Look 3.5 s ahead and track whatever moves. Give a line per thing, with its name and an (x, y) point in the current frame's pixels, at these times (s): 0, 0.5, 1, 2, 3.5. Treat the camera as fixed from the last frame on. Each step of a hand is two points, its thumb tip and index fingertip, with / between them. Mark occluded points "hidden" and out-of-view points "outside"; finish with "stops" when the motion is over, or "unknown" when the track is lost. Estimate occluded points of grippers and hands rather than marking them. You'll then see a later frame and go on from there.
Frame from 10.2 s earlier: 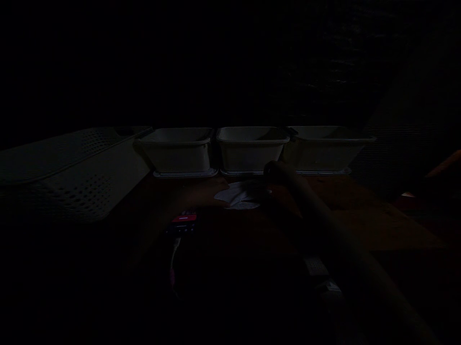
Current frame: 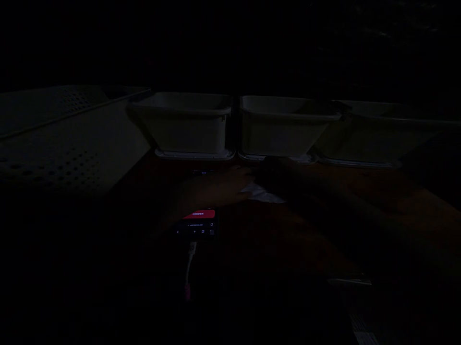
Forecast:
right hand: (258, 179)/(254, 183) (273, 175)/(266, 176) (285, 174)/(280, 179) (288, 172)/(284, 178) (286, 176)/(281, 181)

